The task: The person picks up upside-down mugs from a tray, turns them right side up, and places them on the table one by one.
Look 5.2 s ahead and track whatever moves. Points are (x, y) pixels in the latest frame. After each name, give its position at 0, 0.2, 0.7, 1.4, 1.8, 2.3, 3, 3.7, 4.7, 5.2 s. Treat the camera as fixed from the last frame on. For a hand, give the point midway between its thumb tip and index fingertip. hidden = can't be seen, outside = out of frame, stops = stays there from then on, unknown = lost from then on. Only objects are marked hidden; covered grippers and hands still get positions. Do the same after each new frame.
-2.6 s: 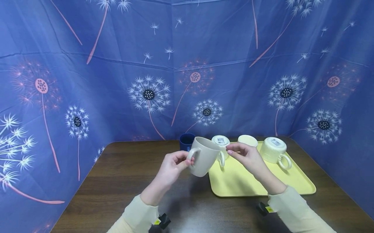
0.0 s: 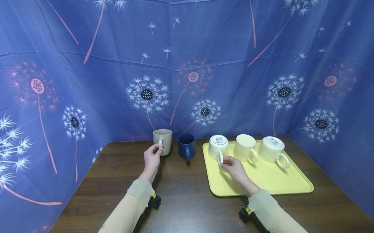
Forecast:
white embossed mug: (218, 148) (218, 148) (218, 148) (218, 149) (219, 149) (220, 150) (224, 151) (223, 151) (218, 159) (216, 165)
left hand: (166, 147) (166, 148) (167, 153) (167, 158) (167, 160) (165, 161) (164, 157) (171, 152) (193, 149) (205, 152)
right hand: (225, 164) (225, 164) (225, 164) (226, 162) (227, 158) (229, 156) (233, 151) (234, 150) (230, 153) (228, 156)

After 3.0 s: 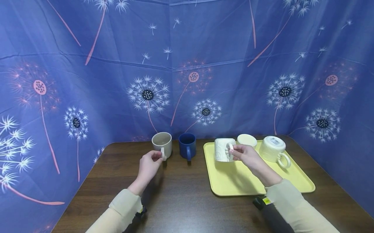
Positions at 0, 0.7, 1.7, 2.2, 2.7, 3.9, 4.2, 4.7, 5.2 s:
white embossed mug: (224, 150) (224, 150) (219, 158) (217, 165) (214, 170) (212, 176) (210, 175) (207, 173) (208, 173)
left hand: (165, 157) (172, 152) (194, 149) (205, 151) (213, 154) (216, 160) (214, 159) (208, 157) (207, 158)
right hand: (233, 151) (234, 150) (231, 152) (229, 155) (226, 161) (222, 164) (221, 161) stops

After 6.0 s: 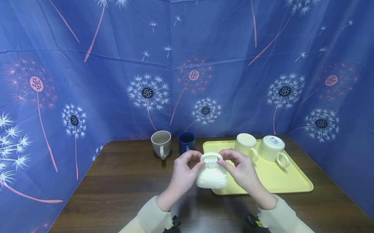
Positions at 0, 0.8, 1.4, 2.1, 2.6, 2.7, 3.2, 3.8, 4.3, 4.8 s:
white embossed mug: (212, 173) (217, 177) (219, 178) (219, 179) (221, 178) (221, 177) (217, 165) (207, 155) (193, 147) (178, 143)
left hand: (208, 161) (208, 166) (210, 166) (213, 175) (213, 177) (213, 177) (207, 175) (197, 169) (185, 163) (172, 160)
right hand: (222, 160) (220, 161) (217, 165) (214, 169) (214, 169) (214, 169) (226, 154) (242, 140) (251, 138) (255, 142)

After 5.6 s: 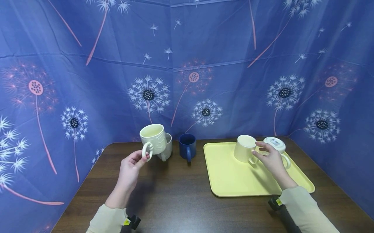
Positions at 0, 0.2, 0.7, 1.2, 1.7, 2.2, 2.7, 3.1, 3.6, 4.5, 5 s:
white embossed mug: (153, 140) (147, 139) (136, 140) (133, 143) (136, 145) (137, 146) (136, 147) stops
left hand: (150, 156) (144, 155) (136, 153) (133, 154) (136, 155) (137, 159) (136, 164) (136, 166) (133, 164) (146, 158) (156, 157)
right hand: (260, 148) (260, 149) (260, 150) (260, 155) (261, 161) (262, 164) (261, 164) (261, 161) (260, 158) (257, 154) (258, 154)

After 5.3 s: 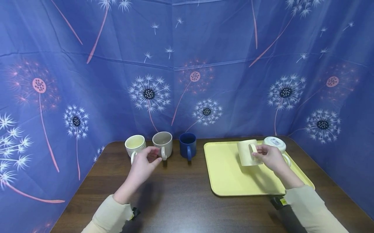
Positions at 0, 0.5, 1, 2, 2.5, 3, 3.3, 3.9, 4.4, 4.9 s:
tall smooth cream mug: (249, 153) (247, 153) (243, 154) (230, 163) (225, 171) (222, 177) (220, 180) (218, 182) (215, 182) (212, 177)
left hand: (163, 156) (172, 155) (179, 153) (198, 154) (212, 158) (220, 163) (223, 166) (219, 168) (214, 167) (210, 164)
right hand: (259, 154) (257, 151) (253, 150) (242, 158) (235, 164) (231, 169) (229, 171) (225, 172) (224, 169) (226, 165)

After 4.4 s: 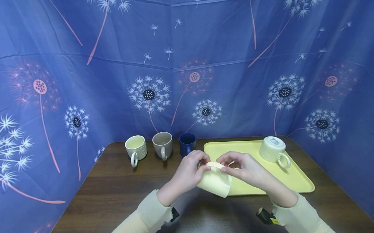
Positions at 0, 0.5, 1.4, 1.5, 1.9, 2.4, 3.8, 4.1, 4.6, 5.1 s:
tall smooth cream mug: (214, 181) (212, 177) (214, 176) (214, 176) (218, 176) (222, 178) (222, 187) (224, 187) (221, 182) (212, 173)
left hand: (214, 167) (210, 163) (208, 163) (208, 164) (210, 164) (210, 170) (215, 181) (216, 183) (213, 182) (205, 179)
right hand: (223, 168) (225, 165) (224, 167) (225, 166) (225, 164) (224, 165) (219, 176) (219, 177) (221, 169) (236, 153)

